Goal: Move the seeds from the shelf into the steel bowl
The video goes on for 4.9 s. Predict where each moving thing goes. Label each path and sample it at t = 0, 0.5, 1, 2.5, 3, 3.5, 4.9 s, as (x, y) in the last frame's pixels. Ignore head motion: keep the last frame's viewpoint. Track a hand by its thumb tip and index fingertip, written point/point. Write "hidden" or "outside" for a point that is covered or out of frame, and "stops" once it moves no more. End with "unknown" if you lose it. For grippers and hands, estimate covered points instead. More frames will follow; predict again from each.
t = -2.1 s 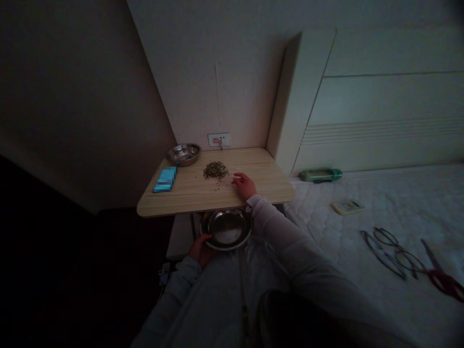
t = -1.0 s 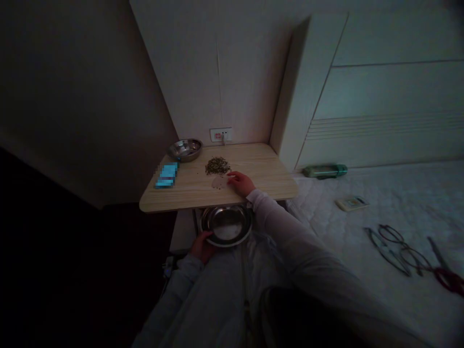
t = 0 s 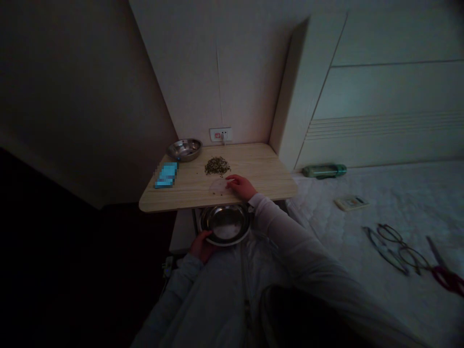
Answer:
shallow steel bowl: (225, 224) (226, 224) (226, 224) (222, 226) (226, 233) (231, 242) (213, 224)
clear plastic protractor: (219, 186) (219, 188) (219, 191) (219, 197) (227, 179) (230, 179) (232, 177)
right hand: (228, 184)/(225, 180) (230, 186)/(225, 182) (230, 189)/(225, 187) (230, 189)/(227, 192) (238, 179)/(234, 177) stops

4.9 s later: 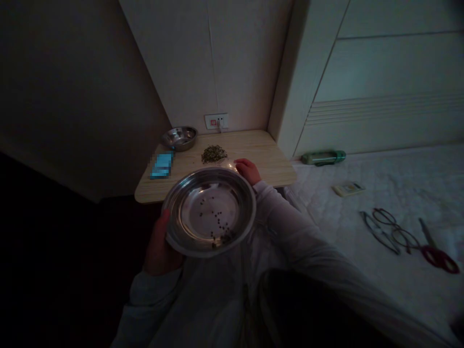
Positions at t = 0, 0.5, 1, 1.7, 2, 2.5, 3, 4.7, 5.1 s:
shallow steel bowl: (210, 212) (206, 209) (211, 212) (217, 215) (195, 203) (201, 205) (207, 209) (201, 206) (218, 224)

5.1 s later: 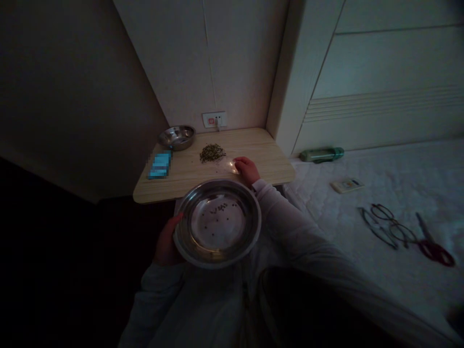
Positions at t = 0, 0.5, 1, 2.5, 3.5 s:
shallow steel bowl: (218, 223) (196, 204) hidden (218, 225) (219, 220)
left hand: (183, 214)/(187, 215) (168, 214)/(175, 205) unknown

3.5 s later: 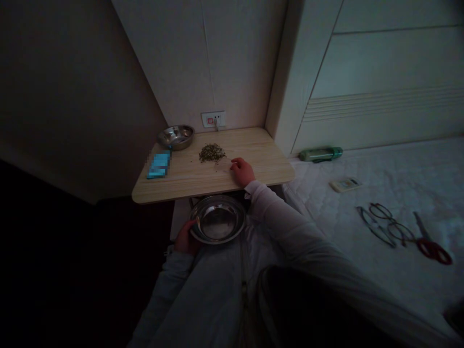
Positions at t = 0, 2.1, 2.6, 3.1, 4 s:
clear plastic protractor: (224, 164) (220, 174) (220, 176) (218, 179) (214, 183)
left hand: (199, 221)/(203, 219) (202, 221)/(202, 219) (202, 221)/(201, 222) (202, 222)/(201, 218) (205, 228)/(198, 224)
right hand: (234, 165)/(230, 163) (232, 170)/(227, 170) (229, 171)/(226, 173) (229, 173)/(225, 174) (225, 184)/(222, 181)

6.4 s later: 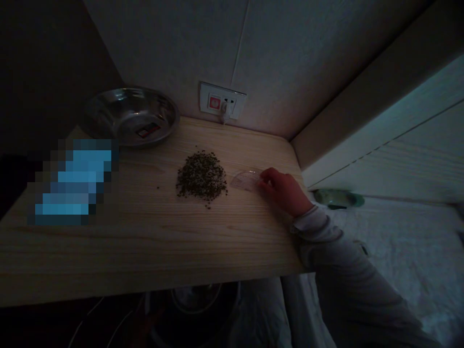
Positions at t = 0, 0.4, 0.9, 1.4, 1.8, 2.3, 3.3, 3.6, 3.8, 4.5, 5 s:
clear plastic protractor: (246, 180) (244, 177) (228, 184) (215, 191) (212, 199) (214, 207) (235, 213) (235, 214) (235, 211) (230, 219) (229, 216)
left hand: (160, 298)/(156, 278) (162, 293)/(165, 278) (162, 287)/(165, 273) unknown
right hand: (260, 183)/(260, 180) (260, 181)/(260, 181) (241, 189)/(242, 188) (234, 199)/(232, 197) (230, 207)/(229, 205) (232, 215)/(231, 214) (253, 219)/(250, 217) (253, 220)/(251, 218) (253, 219)/(251, 217) (250, 222)/(248, 221) (248, 221)/(246, 220)

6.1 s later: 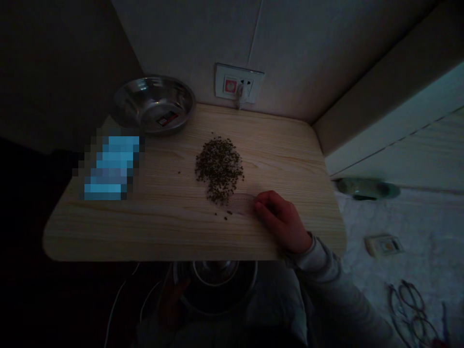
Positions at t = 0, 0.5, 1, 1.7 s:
clear plastic protractor: (239, 203) (228, 206) (221, 211) (222, 227)
left hand: (186, 274)/(184, 260) (186, 274)/(183, 259) (186, 279)/(188, 264) (192, 291)/(192, 281)
right hand: (258, 207)/(256, 206) (247, 208)/(246, 208) (241, 209)/(237, 205) (241, 228)/(236, 220)

